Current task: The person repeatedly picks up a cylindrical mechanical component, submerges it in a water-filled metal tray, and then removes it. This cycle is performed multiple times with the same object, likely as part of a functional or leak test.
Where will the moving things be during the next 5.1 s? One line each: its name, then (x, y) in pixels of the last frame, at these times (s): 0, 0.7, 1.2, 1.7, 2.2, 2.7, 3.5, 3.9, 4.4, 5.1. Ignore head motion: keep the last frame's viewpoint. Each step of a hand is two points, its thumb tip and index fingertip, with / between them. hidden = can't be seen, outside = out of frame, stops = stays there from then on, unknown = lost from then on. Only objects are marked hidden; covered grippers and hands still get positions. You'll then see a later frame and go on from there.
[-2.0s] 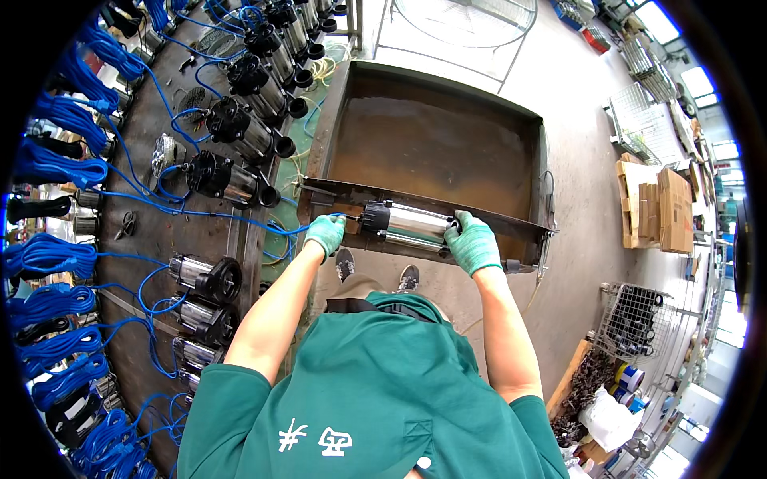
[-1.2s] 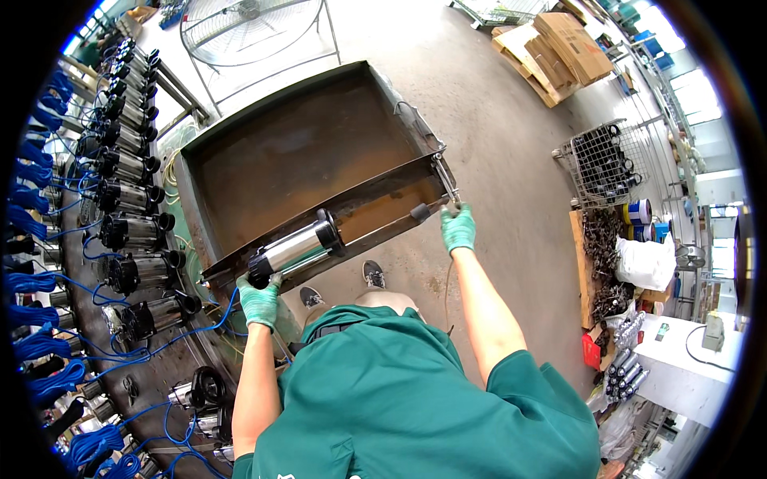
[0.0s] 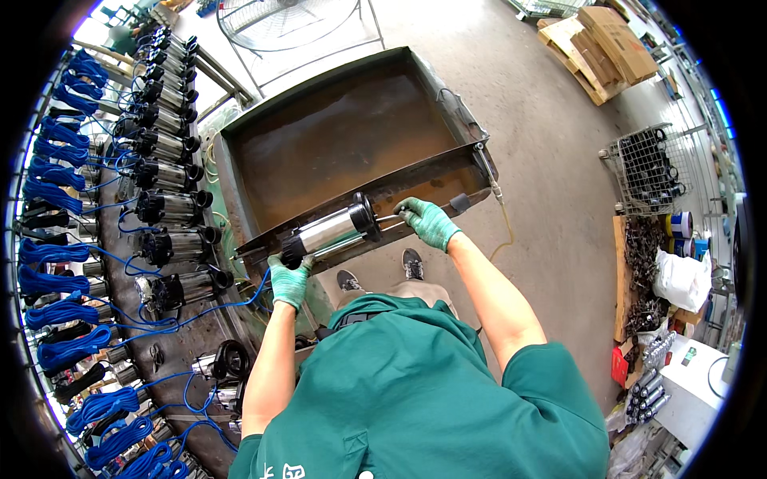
right hand: (403, 215)/(399, 213) (395, 202)/(401, 206) (398, 200)/(404, 219) (403, 187)/(395, 211) (388, 204)/(389, 209) (389, 201)/(396, 214) (392, 223)/(390, 209) (388, 202)/(392, 215) (390, 197)/(392, 211) (470, 154)/(484, 151)

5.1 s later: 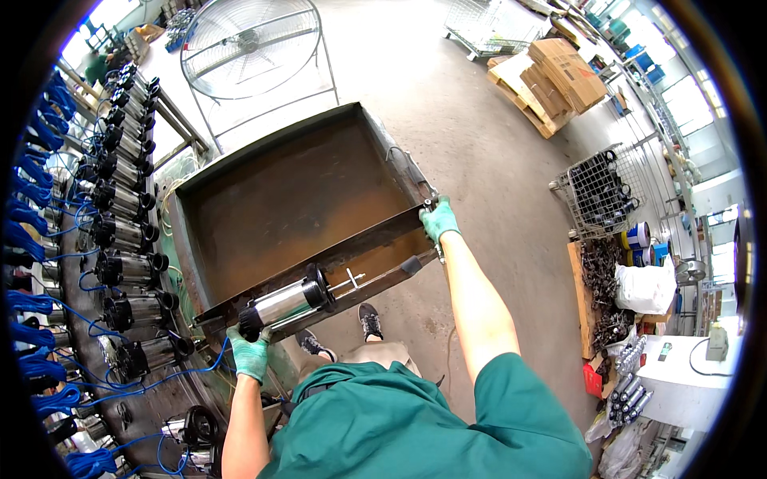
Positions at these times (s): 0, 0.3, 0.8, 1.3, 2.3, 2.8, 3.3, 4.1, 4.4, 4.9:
metal test rod with valve tip: hidden hidden hidden hidden hidden hidden (202, 320) (239, 327) (245, 324) (246, 323)
silver ratchet wrench: (435, 234) (430, 261) (385, 296) (384, 297) (441, 239) (435, 235) stops
left hand: (269, 330)/(245, 323) (270, 331)/(245, 324) (273, 330)/(246, 323) (271, 327)/(245, 322) (271, 330)/(248, 324) (273, 324)/(252, 320) (204, 316)/(205, 315) (222, 335)/(223, 335) (226, 327)/(232, 330) (240, 337)/(237, 325)
right hand: (419, 212)/(434, 206) (406, 237)/(406, 235) (370, 263)/(366, 268) (368, 263)/(365, 270) (430, 209)/(436, 208) (331, 243)/(334, 235) (307, 270)/(309, 268) stops

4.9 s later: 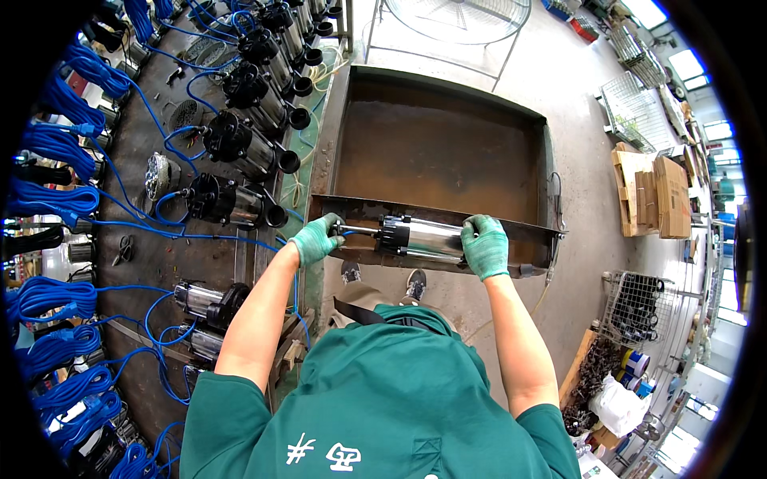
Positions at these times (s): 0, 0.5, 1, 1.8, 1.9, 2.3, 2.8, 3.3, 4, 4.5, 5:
left hand: (344, 240)/(344, 226) (339, 239)/(346, 216) (339, 224)/(347, 228) (351, 244)/(333, 236) (347, 227)/(337, 243) (345, 231)/(338, 221) (344, 232)/(343, 230) (343, 245)/(351, 233) (336, 235)/(332, 231) (339, 239)/(338, 234) (332, 233)/(333, 222)

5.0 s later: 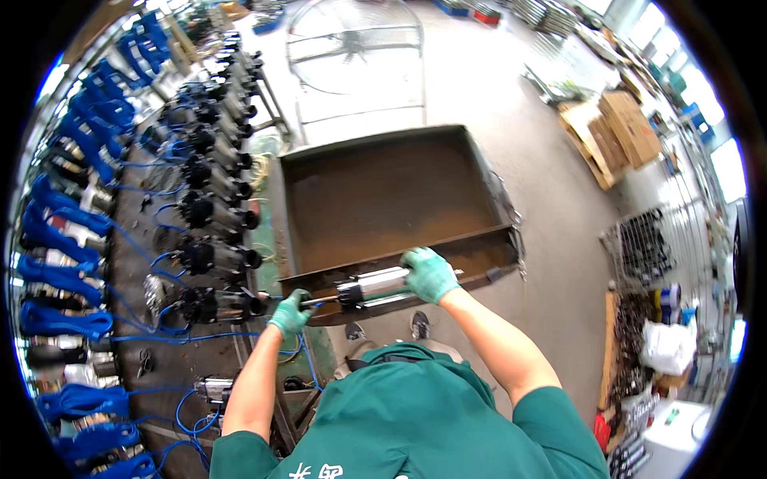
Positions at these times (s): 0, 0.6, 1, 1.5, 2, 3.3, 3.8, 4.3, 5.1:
silver ratchet wrench: (519, 253) (519, 253) (517, 248) (461, 256) (321, 330) (297, 331) (284, 319) (468, 261) (516, 242)
left hand: (311, 308)/(308, 298) (306, 304)/(304, 291) (291, 322)/(273, 304) (360, 305)/(351, 282) (285, 297)/(299, 302) (300, 295)/(303, 305) (278, 289)/(281, 288) (394, 262)/(386, 240) (299, 342)/(282, 331)
right hand: (410, 270)/(405, 265) (402, 269)/(399, 264) (514, 258)/(525, 258) (451, 279)/(448, 278) (382, 310)/(377, 295) (416, 263)/(406, 256) (410, 267)/(402, 258) (477, 288)/(478, 279) (504, 258)/(511, 250)

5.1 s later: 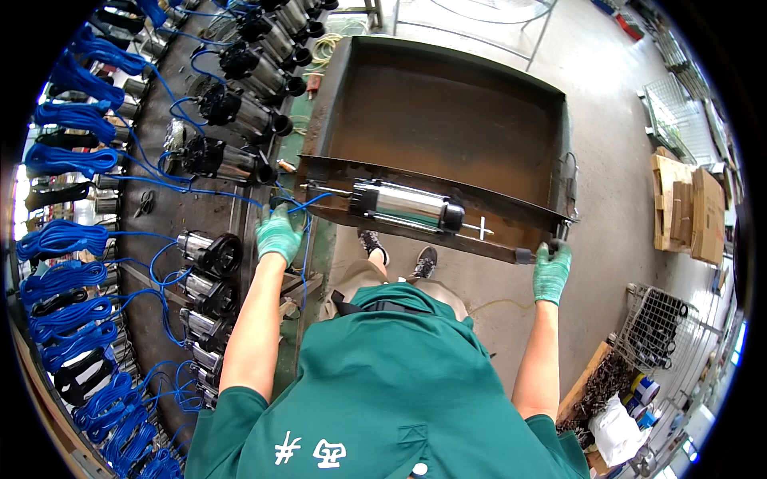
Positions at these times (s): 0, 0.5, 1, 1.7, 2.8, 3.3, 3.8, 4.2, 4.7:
steel and black cylindrical pump with blue cable: (407, 207) (410, 204) (469, 144) (430, 140) (425, 145) stops
left hand: (295, 225)/(283, 208) (291, 223)/(282, 223) (337, 164)/(346, 148) (359, 141)/(351, 147) (352, 140)/(342, 147) stops
right hand: (541, 246)/(551, 241) (453, 205)/(454, 201) (513, 148)/(514, 144) (462, 142)/(464, 129) (535, 176)/(537, 183) (532, 177)/(535, 186) unknown

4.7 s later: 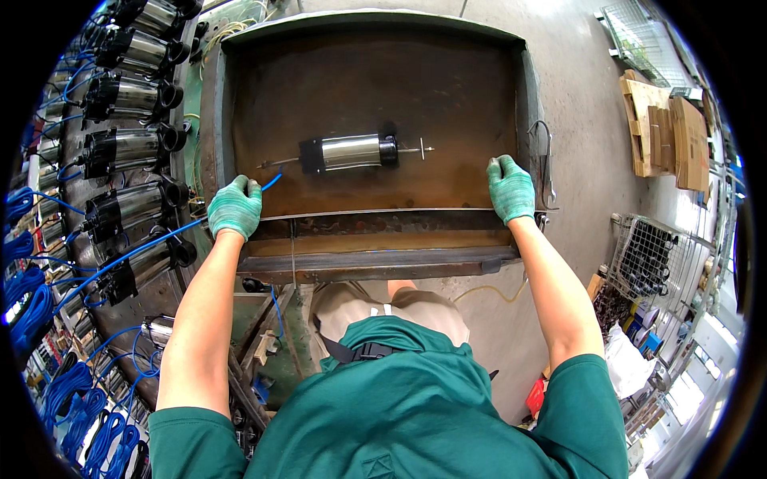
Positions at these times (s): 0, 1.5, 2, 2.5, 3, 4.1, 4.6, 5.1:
steel and black cylindrical pump with blue cable: (349, 152) (349, 152) (349, 153) (349, 152) (350, 151) (369, 147) (348, 164) (347, 163)
left hand: (253, 181)/(247, 188) (252, 181)/(247, 188) (252, 181)/(246, 189) (252, 181)/(246, 188) (250, 181)/(244, 183) (368, 148)/(359, 144) (345, 168)/(339, 164) (342, 167)/(331, 166)

